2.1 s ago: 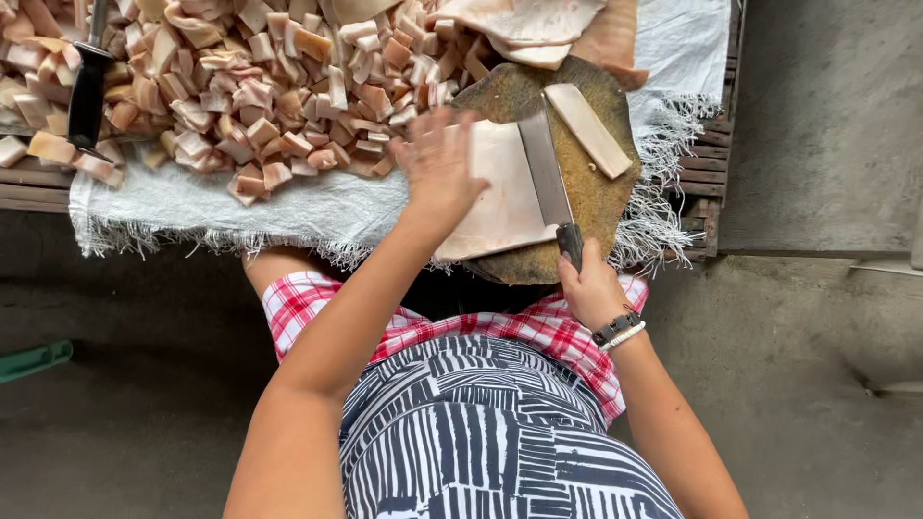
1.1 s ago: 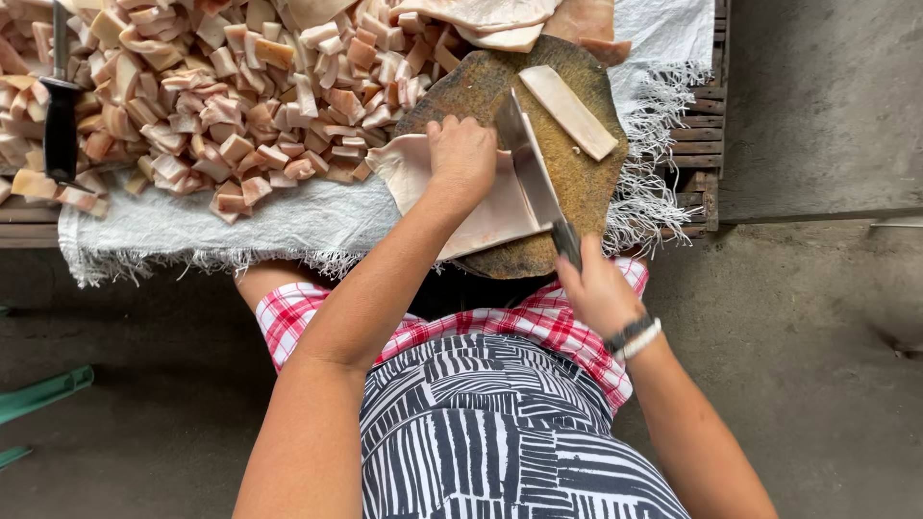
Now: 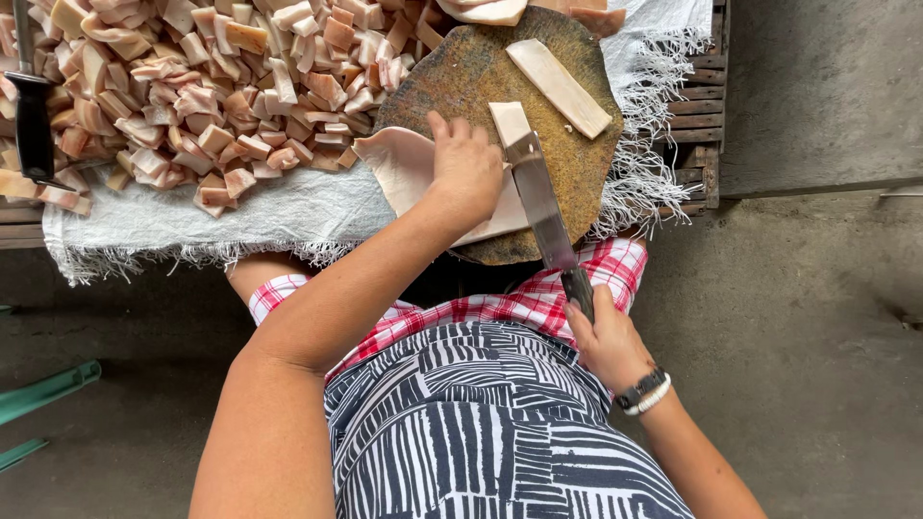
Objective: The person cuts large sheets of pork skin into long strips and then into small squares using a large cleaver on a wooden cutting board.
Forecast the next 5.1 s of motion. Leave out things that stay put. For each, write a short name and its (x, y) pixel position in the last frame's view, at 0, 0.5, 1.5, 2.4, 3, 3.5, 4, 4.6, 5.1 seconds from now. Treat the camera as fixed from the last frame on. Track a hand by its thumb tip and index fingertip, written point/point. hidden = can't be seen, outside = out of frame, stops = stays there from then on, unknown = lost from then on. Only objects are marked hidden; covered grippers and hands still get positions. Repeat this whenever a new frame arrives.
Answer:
large cleaver with black handle: (545, 213) (523, 159) (562, 260) (549, 221) (544, 222) (549, 232) (565, 166) (557, 167) (546, 125)
sheet of pale pork skin: (440, 187) (437, 195) (443, 217) (434, 220) (428, 222) (428, 208) (465, 173) (466, 186) (482, 183)
long straight strip of pork skin: (513, 134) (513, 134) (513, 134) (486, 133) (478, 127) (478, 127) (514, 80) (520, 74) (520, 74)
left hand: (487, 191)/(477, 161) (502, 184)/(503, 182) (463, 189)/(472, 184) (429, 178)/(434, 178) (427, 183)/(436, 178) (397, 187)/(398, 167) (442, 160)/(434, 134) (464, 220)/(456, 196) (450, 204)/(440, 193)
right hand: (570, 307)/(586, 309) (547, 256)/(566, 253) (595, 347)/(619, 339) (598, 312)/(615, 301) (599, 298)/(622, 286) (610, 321)/(626, 310) (591, 252)/(609, 249) (568, 269)/(579, 261) (569, 237)/(585, 231)

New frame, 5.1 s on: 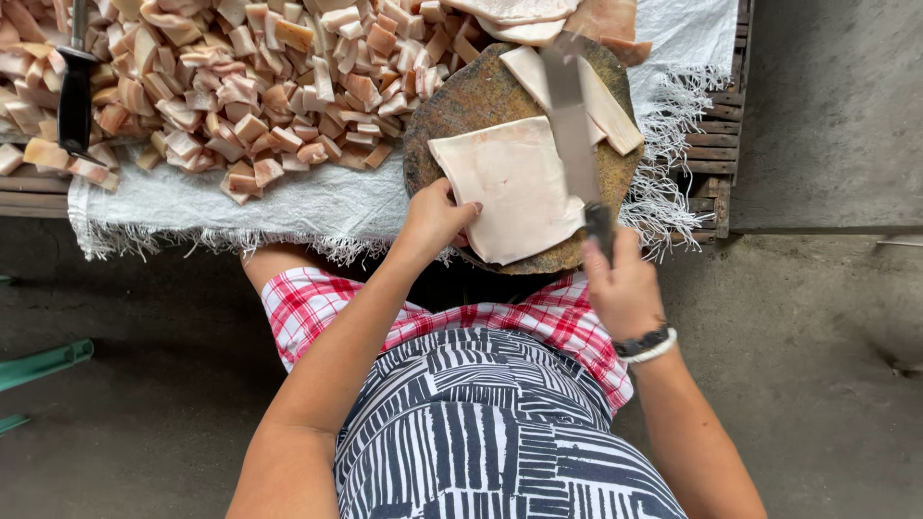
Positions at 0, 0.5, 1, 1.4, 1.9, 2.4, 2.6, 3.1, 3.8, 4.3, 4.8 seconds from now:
large cleaver with black handle: (575, 137) (553, 183) (567, 202) (548, 119) (558, 200) (526, 120) (545, 170) (551, 195) (576, 222) (585, 227) (606, 261)
sheet of pale pork skin: (508, 189) (506, 191) (514, 217) (505, 205) (498, 185) (507, 204) (502, 202) (502, 206) (522, 203) (522, 209) (517, 217)
left hand: (476, 206)/(466, 196) (473, 196)/(442, 166) (509, 190)/(497, 160) (503, 155)/(511, 149) (490, 160)/(490, 128) (517, 176)/(513, 174) (477, 149)/(481, 145) (491, 171)/(504, 159) (523, 186)/(531, 189) (509, 179)/(515, 174) (499, 193)/(510, 188)
right hand: (590, 244)/(604, 240) (575, 268)/(596, 262) (584, 284)/(604, 284) (571, 219)/(588, 224) (587, 293)/(608, 291) (555, 204)/(577, 193) (581, 255)/(598, 246) (585, 283)/(606, 281) (612, 308)/(630, 304) (618, 311)/(640, 305) (653, 349)/(666, 343)

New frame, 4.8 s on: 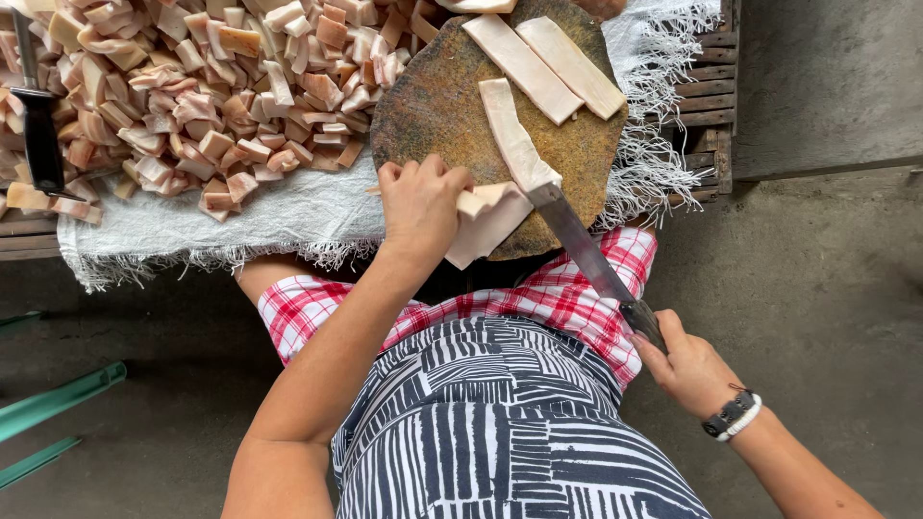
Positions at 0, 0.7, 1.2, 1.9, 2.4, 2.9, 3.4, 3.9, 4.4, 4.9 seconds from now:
large cleaver with black handle: (583, 252) (559, 240) (591, 264) (537, 198) (486, 162) (607, 130) (498, 165) (502, 173) (490, 162) (557, 268)
sheet of pale pork skin: (477, 221) (472, 222) (451, 199) (442, 202) (441, 189) (448, 188) (447, 199) (451, 209) (476, 227) (449, 231)
curling strip of pork skin with ragged edge: (516, 140) (516, 139) (516, 139) (492, 120) stops
left hand: (455, 197)/(466, 190) (445, 187)/(454, 191) (411, 187)/(418, 176) (406, 203)/(388, 188) (413, 182)/(392, 169) (409, 190)/(391, 169) (453, 182)/(430, 143) (441, 173)/(440, 156) (487, 221)/(494, 212) (435, 193)/(437, 181)
right hand: (637, 343)/(652, 334) (612, 325)/(633, 319) (643, 358)/(667, 351) (562, 304)/(573, 300) (521, 259)/(542, 246) (550, 252)/(564, 238) (539, 260)/(562, 251) (546, 269)/(567, 263) (540, 260)/(561, 250) (602, 356)/(627, 346)

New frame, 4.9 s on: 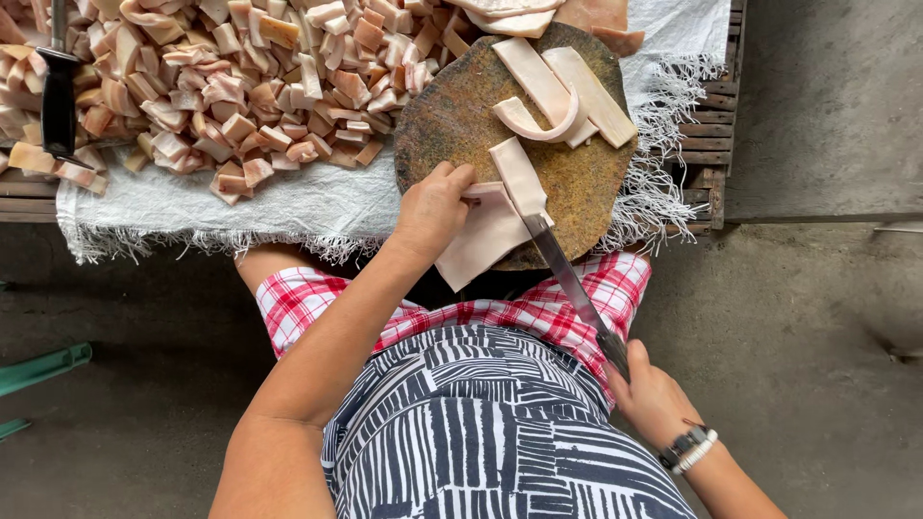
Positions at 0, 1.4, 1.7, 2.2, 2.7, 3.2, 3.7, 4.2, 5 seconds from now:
large cleaver with black handle: (568, 283) (533, 211) (563, 268) (568, 197) (676, 126) (517, 173) (485, 114) (522, 190) (547, 226)
sheet of pale pork skin: (479, 234) (479, 238) (403, 195) (477, 170) (471, 173) (475, 192) (476, 196) (481, 209) (492, 209)
tapered strip of pork skin: (521, 180) (521, 180) (516, 168) (515, 122) (528, 127) stops
left hand: (466, 198)/(470, 187) (482, 222)/(492, 206) (404, 185)/(414, 165) (451, 173)/(448, 110) (414, 150)/(402, 118) (473, 165)/(452, 130) (472, 165)/(460, 136) (471, 176)/(483, 159) (477, 196)/(481, 181)
right hand: (606, 369)/(629, 361) (581, 298)/(600, 291) (609, 352)/(627, 339) (581, 297)/(596, 289) (587, 220)/(586, 226) (558, 264)/(578, 260) (529, 206)/(550, 199) (561, 281)/(575, 278) (590, 309)/(608, 301)

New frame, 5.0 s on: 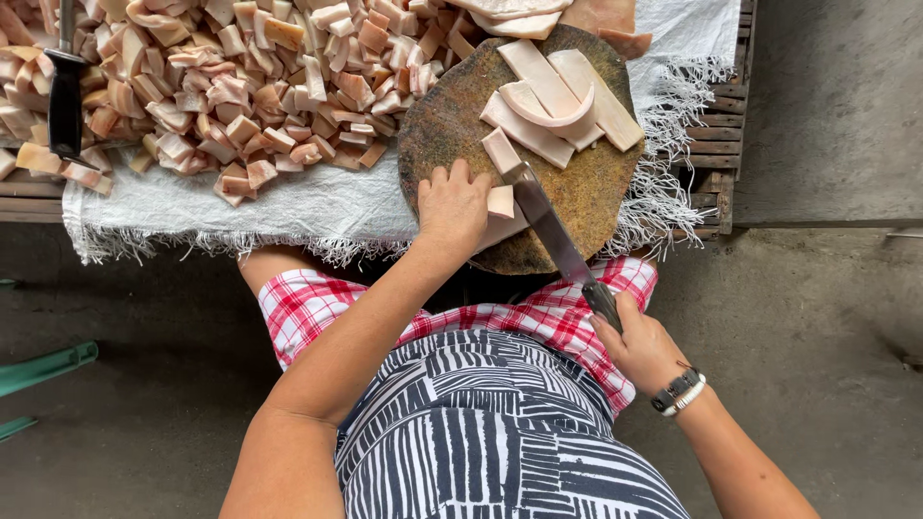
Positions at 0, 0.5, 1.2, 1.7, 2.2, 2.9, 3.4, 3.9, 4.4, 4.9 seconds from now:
large cleaver with black handle: (551, 234) (514, 174) (558, 273) (572, 239) (526, 186) (503, 185) (517, 208) (485, 138) (538, 240) (502, 187)
sheet of pale pork skin: (495, 218) (526, 249) (480, 231) (465, 209) (481, 181) (473, 195) (478, 213) (492, 226) (480, 218) (507, 239)
left hand: (479, 203)/(483, 188) (508, 257)/(514, 240) (451, 213)/(463, 196) (453, 193)/(464, 183) (446, 174)/(439, 150) (397, 148)/(379, 116) (462, 184)/(450, 161) (478, 209)/(479, 197) (455, 190)/(457, 175) (502, 238)/(499, 229)
right hand: (594, 319)/(613, 311) (560, 263)/(577, 255) (606, 362)/(626, 354) (610, 331)/(626, 328) (561, 288)/(575, 276) (542, 264)/(564, 254) (558, 292)/(581, 282) (526, 233)/(543, 231) (588, 329)/(607, 319) (550, 281)/(570, 274)

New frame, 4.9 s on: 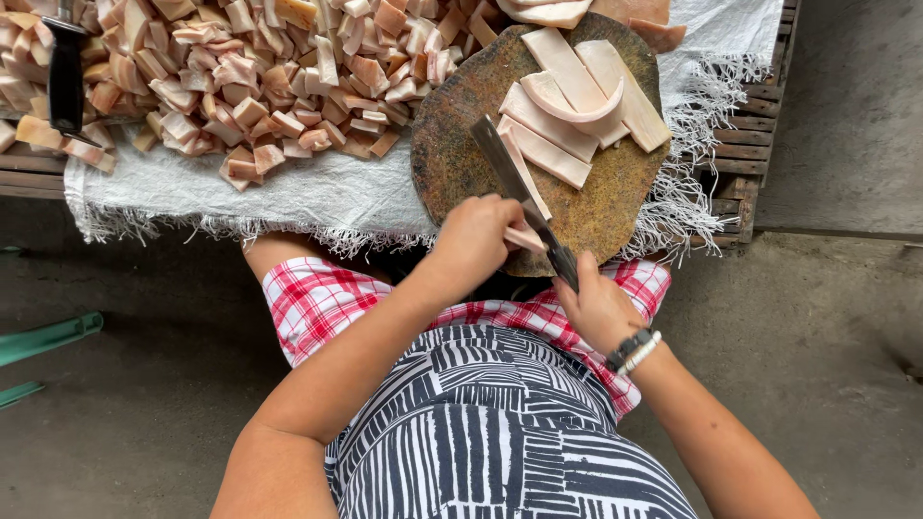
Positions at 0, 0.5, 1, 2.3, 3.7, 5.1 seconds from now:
large cleaver with black handle: (516, 185) (562, 258) (540, 221) (638, 136) (506, 167) (560, 246)
sheet of pale pork skin: (521, 239) (505, 231) (501, 233) (477, 175) (492, 196) (501, 190)
left hand: (515, 238)/(513, 228) (494, 218)/(494, 209) (488, 227)/(490, 218) (403, 142)/(392, 115) (468, 171)/(469, 153) (493, 198)/(488, 184)
right hand: (562, 283)/(582, 277) (605, 349)/(629, 341) (589, 316)/(608, 310) (548, 254)/(564, 246) (540, 268)/(560, 266) (605, 338)/(615, 313)

